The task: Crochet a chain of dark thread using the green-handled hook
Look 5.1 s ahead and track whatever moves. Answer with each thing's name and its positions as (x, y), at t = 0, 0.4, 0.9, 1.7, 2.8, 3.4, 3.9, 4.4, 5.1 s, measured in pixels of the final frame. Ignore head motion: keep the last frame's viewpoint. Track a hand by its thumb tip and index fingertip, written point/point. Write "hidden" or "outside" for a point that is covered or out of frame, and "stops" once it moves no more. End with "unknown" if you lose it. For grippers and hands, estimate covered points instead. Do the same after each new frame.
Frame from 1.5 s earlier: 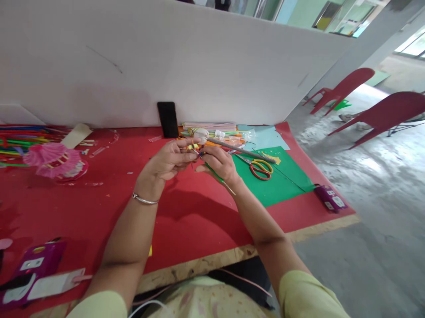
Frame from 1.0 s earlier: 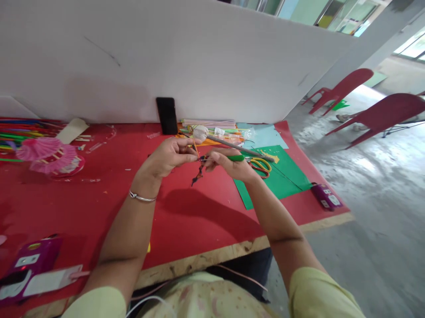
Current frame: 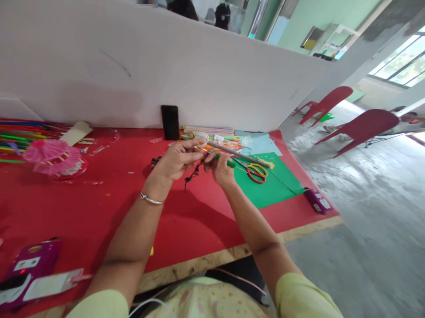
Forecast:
green-handled crochet hook: (232, 163) (232, 163) (234, 166) (233, 168) (233, 164) (224, 165) (228, 165) (217, 154) (227, 153)
dark crocheted thread chain: (196, 170) (208, 169) (208, 171) (210, 172) (205, 176) (208, 173) (207, 170) (198, 175) (216, 172)
left hand: (206, 157)/(207, 144) (203, 161)/(207, 148) (202, 162)/(206, 151) (207, 164)/(210, 152) (211, 163)/(212, 153) (208, 159)/(211, 150) (211, 157)/(210, 143) (208, 157)/(208, 143) (202, 161)/(205, 152)

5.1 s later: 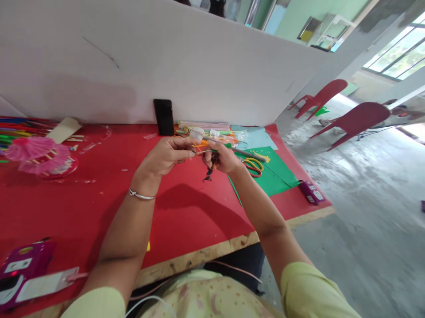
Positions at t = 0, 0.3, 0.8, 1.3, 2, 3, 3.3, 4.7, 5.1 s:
green-handled crochet hook: (222, 148) (222, 147) (224, 147) (219, 153) (216, 170) (215, 156) (214, 152) (211, 153) (222, 158)
dark crocheted thread chain: (211, 167) (212, 167) (214, 167) (210, 166) (201, 166) (202, 171) (194, 165) (195, 165) (205, 167)
left hand: (197, 156)/(199, 147) (194, 158)/(200, 148) (194, 160)/(200, 148) (197, 154)/(197, 144) (189, 154)/(194, 144) (198, 151)/(198, 139) (198, 150)/(197, 138) (192, 154)/(198, 141) (191, 156)/(198, 145)
right hand: (205, 135)/(207, 159) (202, 143)/(204, 162) (204, 144)/(204, 162) (203, 144)/(202, 160) (195, 162)/(194, 159) unknown

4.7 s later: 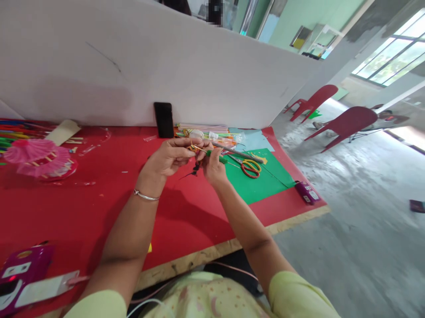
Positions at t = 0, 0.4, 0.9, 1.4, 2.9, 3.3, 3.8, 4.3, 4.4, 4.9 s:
green-handled crochet hook: (212, 155) (223, 159) (225, 156) (214, 154) (214, 155) (209, 149) (206, 145) stops
dark crocheted thread chain: (197, 166) (206, 168) (209, 173) (197, 168) (204, 171) (202, 165) (200, 162) (201, 164) (200, 166) (201, 170)
left hand: (195, 155)/(199, 143) (193, 157)/(200, 147) (198, 159)/(203, 151) (201, 153)/(203, 144) (202, 156)/(204, 149) (196, 150)/(199, 143) (195, 145)/(195, 141) (194, 149)/(194, 142) (194, 151)/(195, 143) (195, 153)/(197, 145)
right hand: (215, 145)/(198, 160) (212, 157)/(203, 164) (221, 143)/(210, 162) (220, 139)/(206, 158) (220, 137)/(213, 162) (216, 130)/(208, 156) (209, 128)/(205, 151) (208, 127)/(204, 153) (207, 128)/(205, 154) (205, 132)/(207, 154)

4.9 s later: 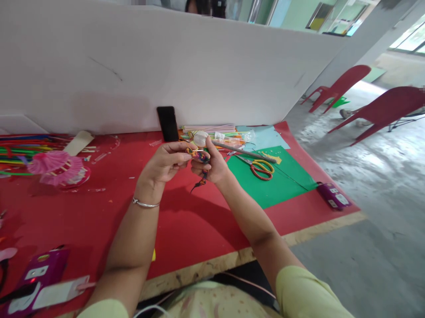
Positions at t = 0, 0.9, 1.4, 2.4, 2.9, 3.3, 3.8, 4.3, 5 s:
green-handled crochet hook: (205, 151) (205, 151) (206, 149) (209, 152) (208, 151) (212, 152) (218, 155) (217, 160) (218, 161)
dark crocheted thread chain: (202, 176) (203, 175) (202, 172) (194, 166) (197, 168) (193, 165) (192, 168) (198, 169) (191, 169)
left hand: (192, 158)/(195, 149) (190, 154)/(195, 148) (196, 153)/(194, 146) (195, 146)/(195, 137) (196, 148)/(192, 138) (199, 148)/(195, 145) (192, 153)/(194, 144) (196, 152)/(193, 144) (192, 153)/(193, 145)
right hand: (206, 134)/(208, 158) (204, 132)/(207, 158) (207, 129)/(205, 156) (221, 135)/(201, 155) (218, 133)/(201, 156) unknown

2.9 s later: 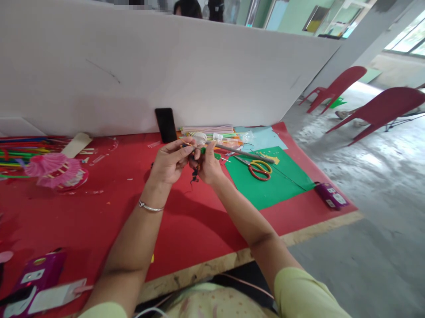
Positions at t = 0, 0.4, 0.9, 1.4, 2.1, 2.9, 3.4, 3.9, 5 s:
green-handled crochet hook: (206, 152) (210, 154) (216, 156) (215, 161) (216, 163) (223, 156) (215, 152) stops
dark crocheted thread chain: (195, 170) (191, 166) (189, 169) (196, 171) (189, 170) (186, 169) (198, 165) (205, 176) (204, 173)
left hand: (194, 150)/(190, 140) (196, 150)/(193, 146) (190, 155)/(192, 146) (194, 154)/(191, 145) (190, 154)/(190, 147) (186, 160)/(189, 151) (193, 147)/(186, 136) (186, 140)/(192, 140) (198, 157)/(193, 138)

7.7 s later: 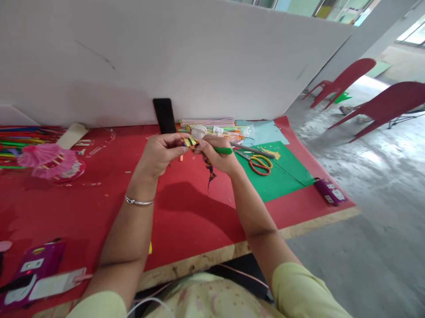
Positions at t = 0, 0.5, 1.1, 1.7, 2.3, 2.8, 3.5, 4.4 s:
green-handled crochet hook: (218, 150) (210, 157) (199, 146) (210, 146) (217, 149) (202, 149) (210, 144) hidden
dark crocheted thread chain: (210, 169) (200, 168) (196, 169) (197, 165) (205, 164) (205, 171) (195, 164) (194, 161)
right hand: (199, 140)/(195, 156) (191, 154)/(189, 154) (207, 125)/(195, 150) (203, 135)/(193, 151) (193, 144)/(194, 154) (202, 128)/(196, 153) (212, 129)/(199, 150) unknown

